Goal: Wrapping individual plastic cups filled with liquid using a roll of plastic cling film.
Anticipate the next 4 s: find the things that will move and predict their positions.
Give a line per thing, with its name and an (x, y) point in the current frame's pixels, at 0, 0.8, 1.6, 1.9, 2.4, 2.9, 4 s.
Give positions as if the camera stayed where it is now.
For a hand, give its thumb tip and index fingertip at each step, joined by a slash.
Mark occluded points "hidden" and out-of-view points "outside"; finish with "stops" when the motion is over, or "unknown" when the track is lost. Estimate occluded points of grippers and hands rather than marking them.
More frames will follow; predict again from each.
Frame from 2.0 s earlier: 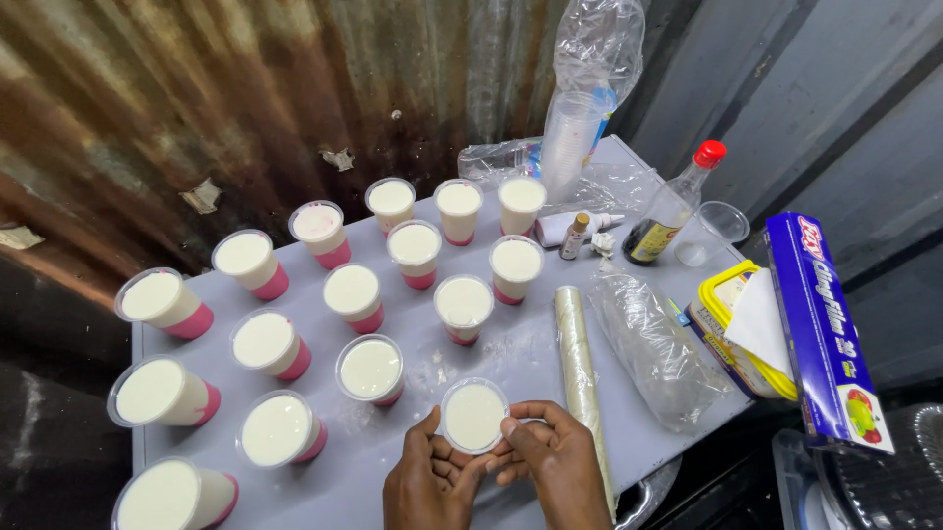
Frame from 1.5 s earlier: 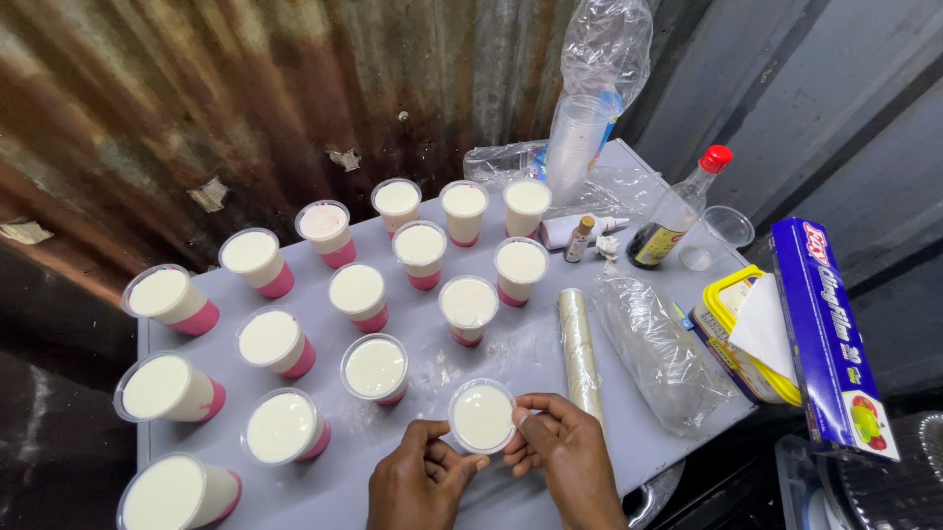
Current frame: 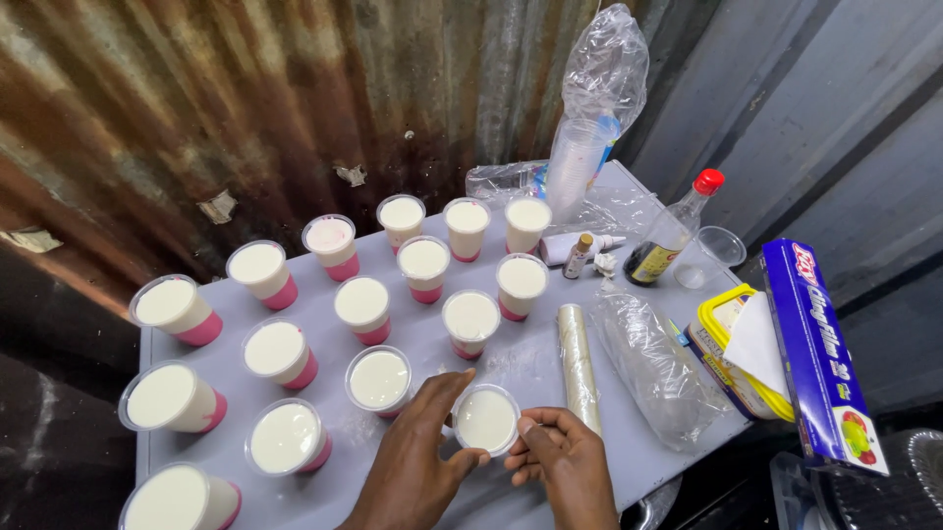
left hand: (479, 459)/(474, 373) (485, 453)/(465, 389) (480, 464)/(452, 395) (482, 468)/(455, 410) (485, 466)/(452, 422) (488, 467)/(445, 432) (489, 461)/(445, 416)
right hand: (524, 421)/(519, 419) (515, 422)/(511, 430) (509, 428)/(508, 433) (518, 426)/(514, 423) (516, 421)/(512, 417) (511, 422)/(507, 411) (518, 417)/(508, 399)

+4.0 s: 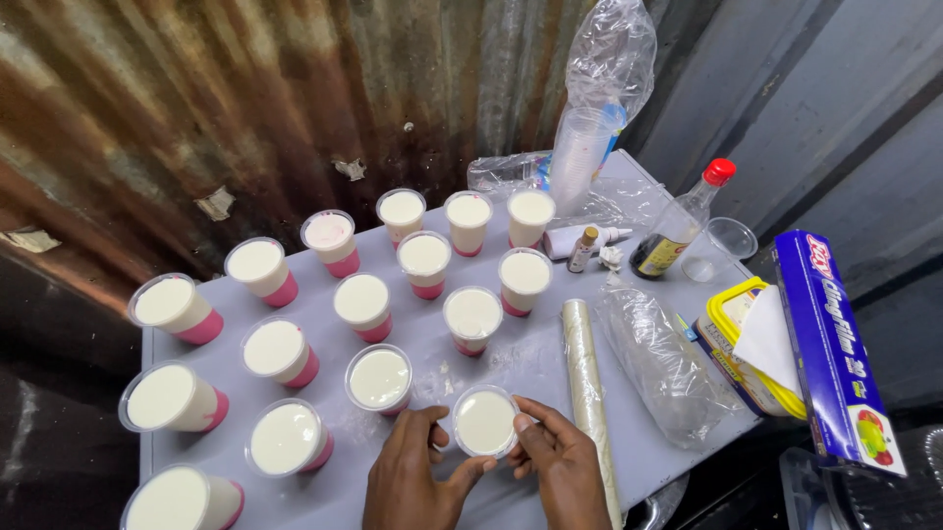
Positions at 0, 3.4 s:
plastic cup of pink and white liquid: (486, 423) (535, 334)
right hand: (520, 418)/(511, 399) (470, 263)/(488, 224)

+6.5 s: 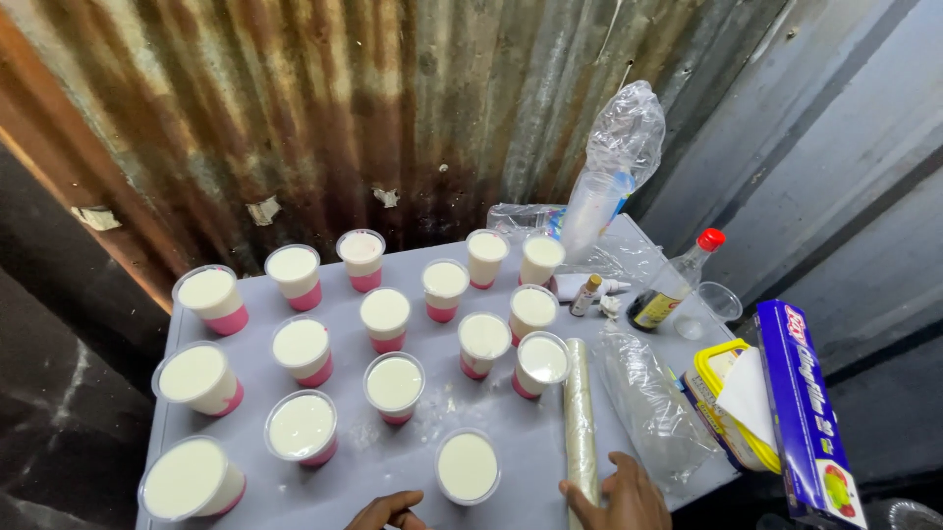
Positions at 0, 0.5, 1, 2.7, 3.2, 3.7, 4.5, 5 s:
roll of cling film: (581, 434) (618, 428) (572, 436) hidden hidden (522, 470) stops
right hand: (562, 484)/(614, 453) (601, 503)/(632, 481) (597, 521)/(601, 488) unknown

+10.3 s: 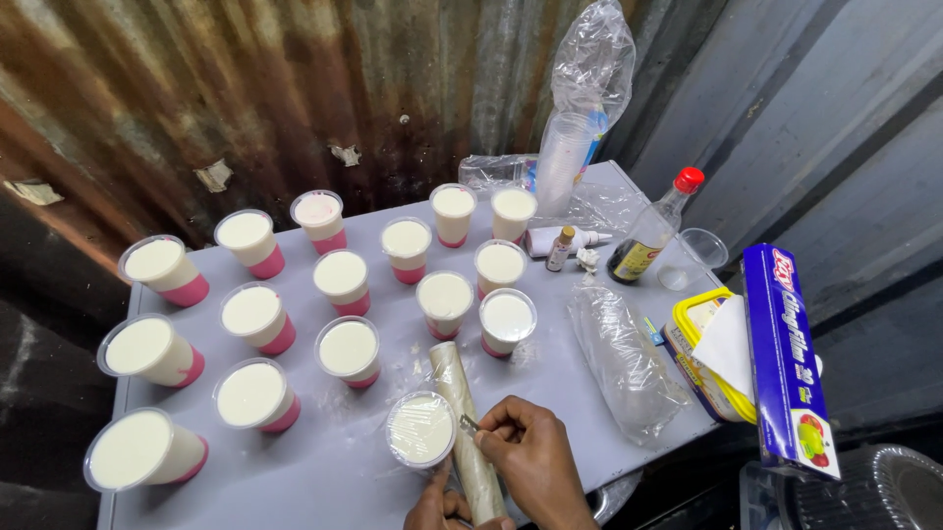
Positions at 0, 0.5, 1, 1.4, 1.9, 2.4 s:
razor blade: (470, 425) (475, 468) (478, 495) (486, 486) (450, 364) (446, 372)
right hand: (481, 436)/(480, 439) (485, 484)/(490, 484) (495, 510)/(493, 508) (501, 494)/(502, 494) (464, 377)/(459, 372) (461, 382)/(452, 381)

